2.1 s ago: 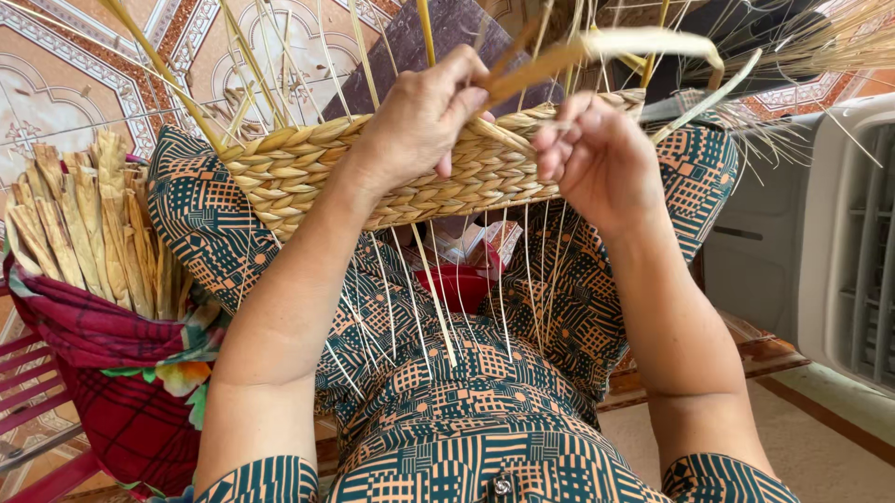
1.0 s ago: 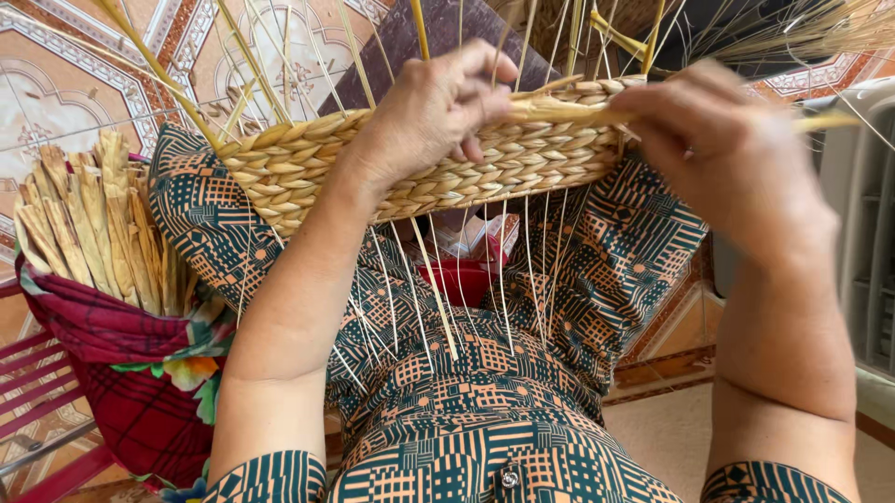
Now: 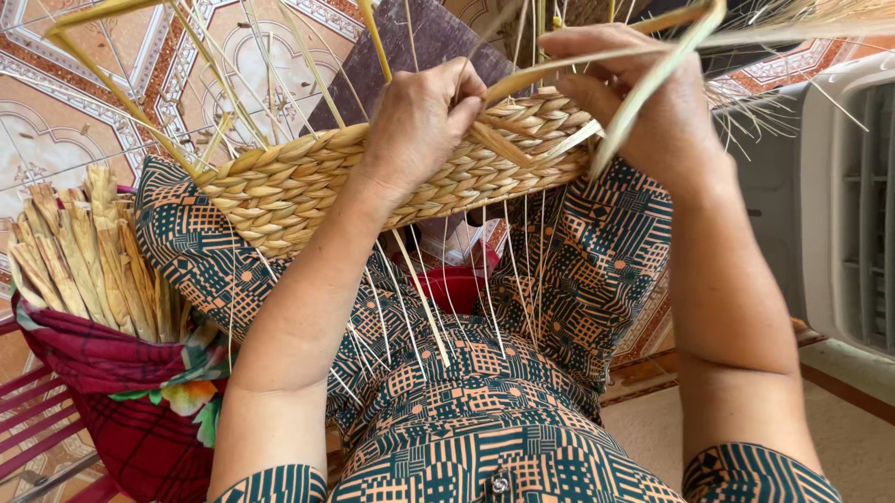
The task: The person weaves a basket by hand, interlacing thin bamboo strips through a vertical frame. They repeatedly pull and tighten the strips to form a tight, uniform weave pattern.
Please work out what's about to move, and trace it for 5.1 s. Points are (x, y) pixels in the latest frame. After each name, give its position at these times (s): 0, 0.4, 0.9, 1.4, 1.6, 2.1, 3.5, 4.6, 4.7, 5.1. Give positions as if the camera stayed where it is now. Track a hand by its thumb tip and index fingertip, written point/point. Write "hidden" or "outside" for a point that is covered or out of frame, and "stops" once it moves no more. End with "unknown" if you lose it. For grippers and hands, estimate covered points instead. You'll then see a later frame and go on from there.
dried reed strand with pale tip: (657, 31) (660, 87) (650, 88) (610, 88) (609, 7) (610, 64) (568, 101) (604, 77) (602, 79) (623, 34)
tan dried reed strand: (529, 156) (525, 151) (528, 142) (530, 133) (529, 135) (531, 143) (544, 16) (529, 119) (528, 117) (560, 90)
left hand: (483, 98)/(482, 94) (465, 81)/(470, 75) (505, 110)/(499, 100) (493, 102)/(491, 84) (493, 85)/(489, 82) (517, 101)/(521, 88) (502, 82)/(499, 81) (526, 79)/(518, 55) (520, 74)/(515, 61) (541, 75)/(533, 76)
right hand: (564, 85)/(557, 54) (588, 98)/(603, 83) (544, 105)/(544, 92) (541, 45)/(546, 40) (633, 36)/(600, 48) (553, 110)/(570, 87) (636, 7)/(618, 32) (549, 131)/(556, 122) (553, 132)/(562, 122) (579, 111)/(567, 104)

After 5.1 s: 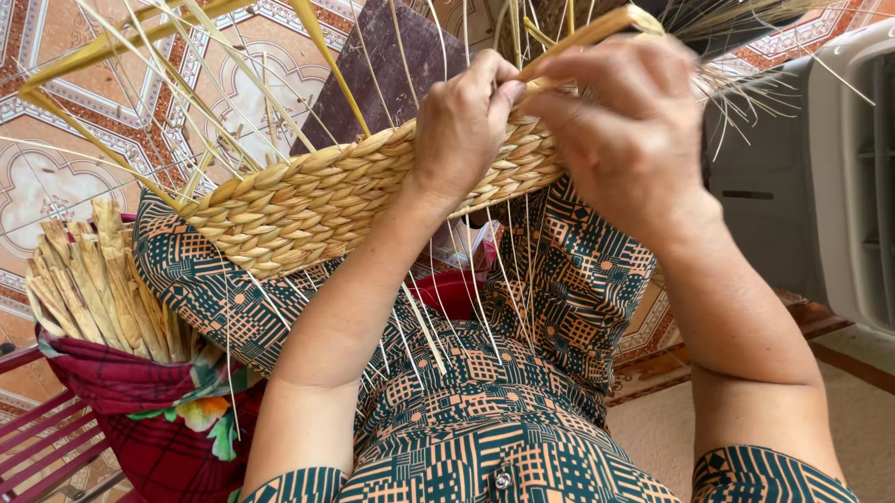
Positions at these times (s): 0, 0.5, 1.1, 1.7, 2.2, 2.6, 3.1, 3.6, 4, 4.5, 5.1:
dried reed strand with pale tip: (601, 28) (602, 23) (636, 22) (675, 58) (652, 68) (614, 94) (601, 105) (640, 86) (579, 66) (588, 75) (588, 51)
tan dried reed strand: (543, 89) (553, 97) (578, 102) (615, 115) (611, 115) (571, 111) (581, 84) (573, 96) (567, 104) (558, 101) (595, 100)
left hand: (524, 75)/(517, 77) (512, 82)/(510, 75) (511, 70)/(504, 75) (535, 83)/(526, 82) (533, 82)/(534, 80) (518, 69)/(524, 65) (531, 105)/(526, 65) (506, 84)/(505, 73) (520, 70)/(519, 74) (496, 68)/(495, 47) (557, 100)/(545, 89)
right hand: (560, 111)/(547, 105) (607, 11)/(584, 26) (762, 46)/outside outside (828, 99)/(838, 43) (590, 95)/(594, 80) (617, 106)/(612, 91) (552, 34)/(554, 25) (594, 66)/(590, 37) (599, 73)/(609, 60) (620, 40)/(642, 22)

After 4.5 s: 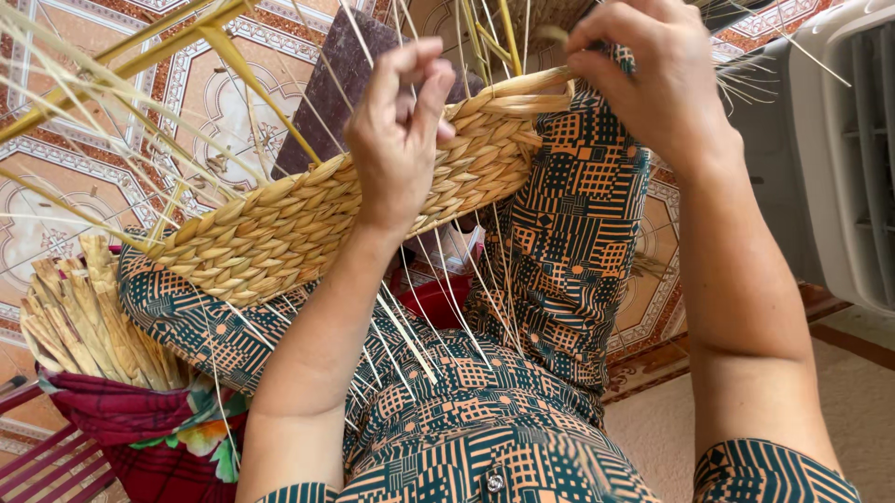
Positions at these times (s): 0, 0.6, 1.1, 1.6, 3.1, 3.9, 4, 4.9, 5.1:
dried reed strand with pale tip: (559, 75) (554, 54) (520, 41) (489, 29) (565, 22) (508, 67) (508, 72) hidden hidden
tan dried reed strand: (531, 103) (569, 100) (588, 62) (542, 98) (564, 89) (369, 66) (372, 96) (430, 153) (413, 121)
left hand: (461, 79)/(460, 57) (528, 105)/(515, 95) (507, 103)/(486, 70) (507, 85)/(502, 72) (533, 78)/(521, 44) (493, 46)/(501, 46) (493, 49)/(502, 51) (502, 6)/(491, 18) (494, 23)/(487, 22)
right hand: (570, 73)/(579, 59) (585, 40)/(605, 21) (529, 71)/(510, 62) (516, 78)/(512, 74) unknown

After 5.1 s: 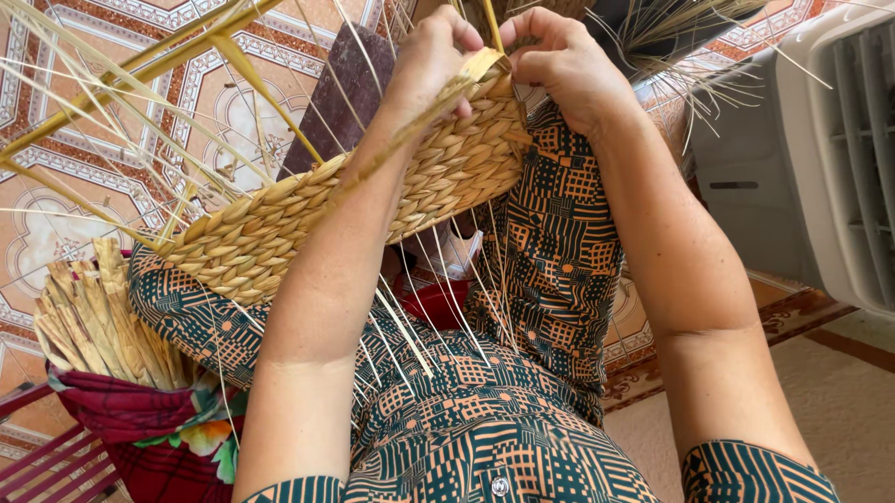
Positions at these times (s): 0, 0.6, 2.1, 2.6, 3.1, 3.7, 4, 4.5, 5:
partly woven basket on yellow frame: (341, 179) (344, 181) (341, 178) (344, 178) (343, 180) (351, 180) (347, 177) (351, 186) (415, 138)
dried reed strand with pale tip: hidden hidden (467, 149) hidden hidden hidden (433, 52) (425, 115) (486, 81)
tan dried reed strand: (413, 129) (396, 82) (367, 90) (325, 114) (333, 141) (325, 139) (333, 162) (415, 143) (487, 126)
left hand: (488, 34)/(481, 33) (499, 79)/(483, 59) (432, 55)/(466, 55) (439, 100)/(428, 67) (489, 158)/(462, 64) (470, 70)/(478, 53) (487, 101)/(488, 91) (400, 144)/(385, 132) (416, 202)/(398, 190)
right hand: (501, 67)/(482, 30) (535, 71)/(526, 50) (486, 53)/(488, 48) (490, 77)/(489, 61) (517, 20)/(511, 24) (492, 66)/(491, 48) (480, 71)/(473, 61) (485, 53)/(487, 44) (553, 9)/outside

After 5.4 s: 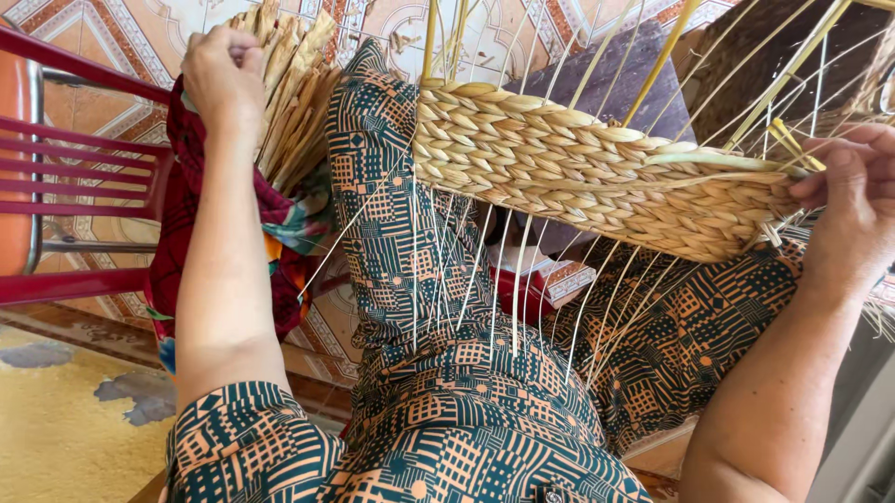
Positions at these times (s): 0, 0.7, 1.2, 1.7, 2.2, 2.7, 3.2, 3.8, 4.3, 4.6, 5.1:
partly woven basket on yellow frame: (604, 154) (577, 145) (560, 137) (549, 127) (551, 141) stops
dried reed strand with pale tip: (713, 161) (685, 158) (664, 149) (685, 157) hidden hidden hidden hidden hidden hidden hidden
tan dried reed strand: (650, 187) (618, 179) (605, 157) hidden hidden hidden hidden (610, 76) (580, 83) (565, 87) hidden
long flat dried reed strand: (259, 70) (180, 97) (331, 103) (478, 110) (455, 153) (465, 147) (461, 147) (455, 156) (475, 178) (464, 191) (450, 193)
left hand: (263, 27)/(262, 16) outside outside (657, 147)/(689, 115) (705, 167)/(712, 152) (686, 164)/(693, 146) (665, 178)/(683, 151) (707, 121)/(691, 104) (735, 108)/(723, 128) (642, 138)/(650, 113) (629, 158)/(649, 132)
right hand: (841, 157)/(837, 151) (783, 149)/(785, 138) (756, 137)/(758, 122) (763, 146)/(773, 130) (723, 157)/(740, 153) (702, 184)/(726, 183) (715, 138)/(733, 136) (694, 141)/(706, 131) (704, 133)/(715, 128) (697, 135)/(701, 126) (717, 126)/(728, 115)

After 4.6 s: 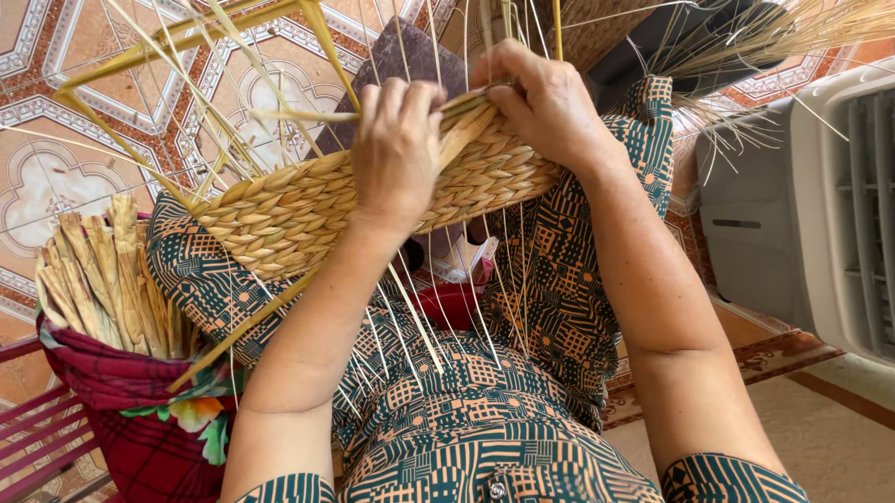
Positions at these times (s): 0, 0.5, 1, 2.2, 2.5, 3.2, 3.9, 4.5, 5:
long flat dried reed strand: (336, 251) (328, 259) (258, 127) (235, 172) (236, 173) (229, 174) (289, 212) (315, 246) (272, 184)
left hand: (451, 112)/(439, 90) (462, 130)/(457, 102) (468, 103)/(449, 95) (444, 138)/(409, 128) (438, 122)/(436, 98) (463, 71)/(450, 89) (443, 221)/(411, 191) (348, 254)/(300, 196) (405, 149)/(400, 127)
right hand: (491, 82)/(487, 73) (498, 66)/(499, 52) (467, 83)/(477, 74) (470, 73)/(475, 58) (467, 115)/(460, 86) (468, 85)/(470, 78) (452, 89)/(460, 79) (449, 86)/(454, 69) (444, 122)/(437, 95)

